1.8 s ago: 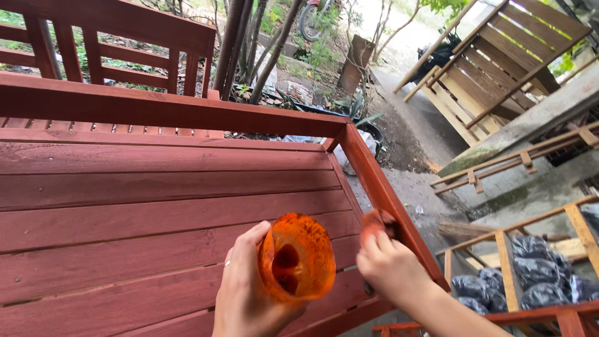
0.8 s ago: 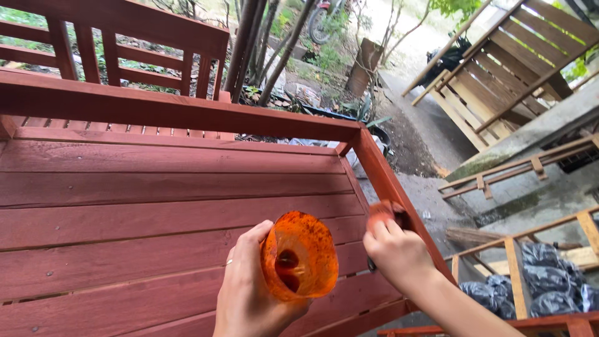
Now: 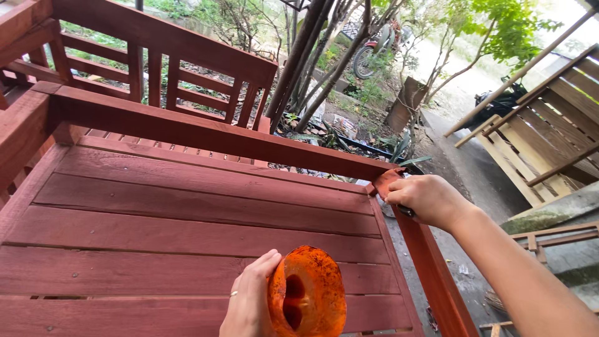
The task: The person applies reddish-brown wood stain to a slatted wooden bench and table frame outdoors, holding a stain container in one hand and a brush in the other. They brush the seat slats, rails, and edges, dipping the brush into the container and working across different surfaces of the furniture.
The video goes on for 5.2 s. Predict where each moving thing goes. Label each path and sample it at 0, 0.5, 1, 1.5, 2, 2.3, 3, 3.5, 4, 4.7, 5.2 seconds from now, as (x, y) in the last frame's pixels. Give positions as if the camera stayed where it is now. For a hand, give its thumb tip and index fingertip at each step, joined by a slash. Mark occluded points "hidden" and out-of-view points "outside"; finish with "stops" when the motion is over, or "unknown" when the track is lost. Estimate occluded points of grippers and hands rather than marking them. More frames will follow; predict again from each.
orange-stained cut plastic bottle cup: (306, 293) (305, 298) (322, 293) (354, 307) outside outside outside outside outside outside outside
cloth-wrapped brush with yellow-black handle: (395, 191) (385, 201) (400, 202) (430, 199) (475, 299) outside outside outside outside outside outside
left hand: (293, 294)/(274, 251) (283, 296)/(274, 261) (308, 292)/(290, 256) (340, 312)/(318, 265) outside/(335, 295) outside outside outside outside outside outside
right hand: (411, 208)/(389, 202) (389, 215)/(377, 217) (411, 216)/(396, 213) (443, 213)/(422, 210) (485, 317)/(465, 306) outside outside outside outside outside outside

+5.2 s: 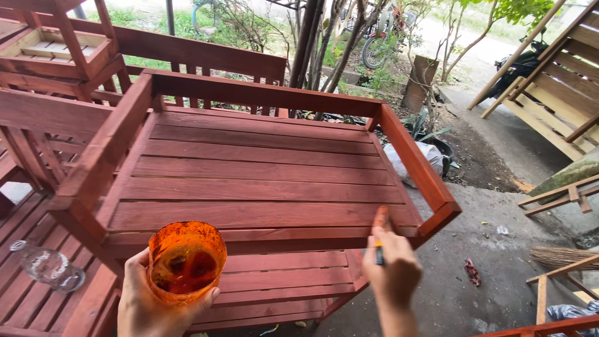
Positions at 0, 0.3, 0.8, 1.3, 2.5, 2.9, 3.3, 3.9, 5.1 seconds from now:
orange-stained cut plastic bottle cup: (186, 263) (79, 284) (13, 280) (5, 282) (137, 257) (101, 257) (83, 268) (57, 282) (23, 278)
cloth-wrapped brush with yellow-black handle: (380, 236) (181, 245) (191, 226) (110, 226) (177, 257) (230, 198) (174, 194) (187, 202) (134, 187)
left hand: (214, 283)/(159, 248) (117, 307)/(49, 270) (52, 306)/outside (50, 299)/outside (151, 272)/(96, 230) (120, 285)/(48, 238) (104, 291)/(27, 251) (88, 299)/(1, 263) (61, 293)/outside
right hand: (374, 237)/(378, 228) (169, 251)/(174, 236) (189, 225)/(192, 214) (112, 224)/(114, 212) (159, 263)/(155, 244) (234, 195)/(237, 189) (175, 189)/(182, 182) (187, 201)/(190, 195) (135, 181)/(139, 179)

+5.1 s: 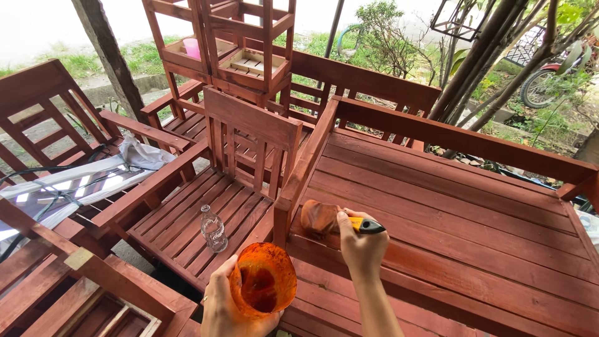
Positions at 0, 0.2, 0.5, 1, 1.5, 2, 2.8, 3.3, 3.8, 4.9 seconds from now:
orange-stained cut plastic bottle cup: (263, 280) (265, 281) (294, 279) (384, 296) (449, 311) (465, 289) (403, 250) (386, 223) (385, 233) (288, 231)
cloth-wrapped brush with yellow-black handle: (339, 221) (319, 222) (380, 234) outside outside outside (561, 329) (503, 310) (432, 315) (332, 239)
left hand: (282, 303)/(235, 252) (285, 305)/(232, 252) (308, 308)/(264, 249) (397, 328)/(365, 265) outside/(428, 279) (485, 325)/(444, 256) (418, 284)/(381, 227) (406, 256)/(364, 208) (407, 266)/(364, 216) (320, 260)/(268, 215)
right hand: (342, 216)/(342, 214) (326, 214)/(324, 213) (383, 227)/(380, 225) outside outside outside outside/(551, 330) outside/(499, 313) (432, 334)/(427, 324) (327, 261)/(324, 254)

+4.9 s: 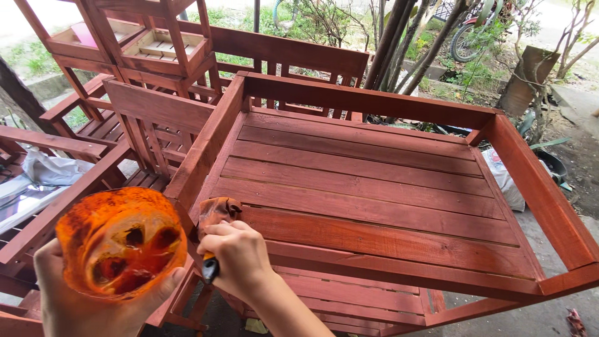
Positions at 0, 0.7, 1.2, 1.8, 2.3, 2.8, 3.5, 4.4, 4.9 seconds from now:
orange-stained cut plastic bottle cup: (122, 243) (230, 215) (325, 222) (393, 236) (399, 243) (400, 237) (400, 247) (389, 231) (340, 199)
cloth-wrapped brush with yellow-black handle: (214, 234) (355, 251) (514, 283) (495, 293) (568, 272) (464, 293) (459, 286) (467, 252) (470, 210)
left hand: (174, 267)/(87, 230) (257, 248)/(208, 194) (341, 257)/(309, 193) (413, 269)/(378, 207) (416, 274)/(381, 209) (415, 273)/(384, 202) (395, 265)/(387, 208) (388, 245)/(387, 205) (338, 219)/(323, 171)
right hand: (212, 259)/(204, 253) (357, 271)/(350, 255) (508, 296)/(514, 286) (478, 307)/(484, 294) (549, 283)/(556, 273) (461, 299)/(465, 289) (448, 294)/(454, 277) (452, 260)/(451, 242) (478, 209)/(482, 203)

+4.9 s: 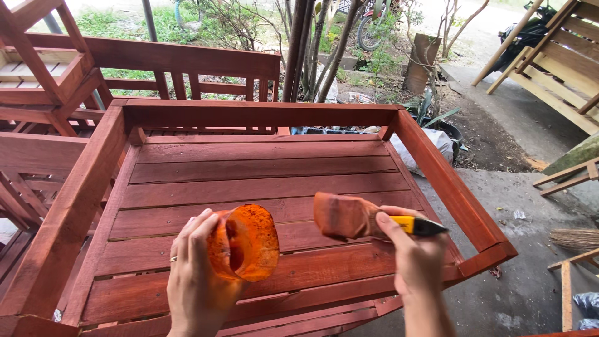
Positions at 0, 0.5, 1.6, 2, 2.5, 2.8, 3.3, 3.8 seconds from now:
orange-stained cut plastic bottle cup: (243, 243) (221, 244) (250, 247) (234, 252) (114, 290) outside (32, 315) outside
cloth-wrapped brush with yellow-black handle: (376, 221) (446, 222) (378, 244) (421, 227) (233, 261) (130, 251) (318, 208) (141, 211)
left hand: (247, 264)/(214, 219) (237, 269)/(189, 221) (269, 265)/(216, 219) (257, 269)/(196, 223) (163, 302)/(58, 262) outside (101, 321)/outside outside
right hand: (382, 219)/(385, 212) (441, 214)/(447, 213) (376, 252)/(378, 245) (407, 232)/(410, 227) (222, 277)/(223, 264) (123, 262)/(122, 255) (322, 191)/(329, 192) (135, 199)/(150, 208)

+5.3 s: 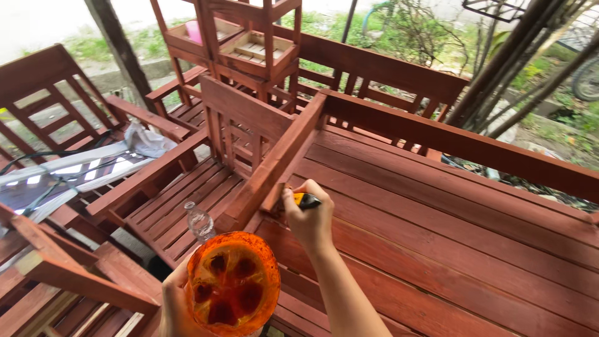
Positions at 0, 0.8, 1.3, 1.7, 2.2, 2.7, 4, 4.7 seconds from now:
orange-stained cut plastic bottle cup: (232, 284) (332, 267) (334, 260) (388, 269) (444, 306) (457, 315) (393, 214) (380, 227)
cloth-wrapped brush with yellow-black handle: (290, 200) (564, 314) (459, 265) outside outside (545, 335) (491, 231) (554, 281)
left hand: (253, 304)/(201, 248) (352, 306)/(305, 238) (354, 303)/(308, 232) (397, 308)/(368, 231) (449, 328)/(433, 261) (453, 327)/(442, 268) (400, 252)/(373, 190) (391, 264)/(359, 203)
right hand: (287, 187)/(295, 198) (565, 302)/(574, 320) (459, 269)/(464, 270) outside outside (526, 319)/(541, 336) (505, 223)/(504, 222) (557, 270)/(568, 278)

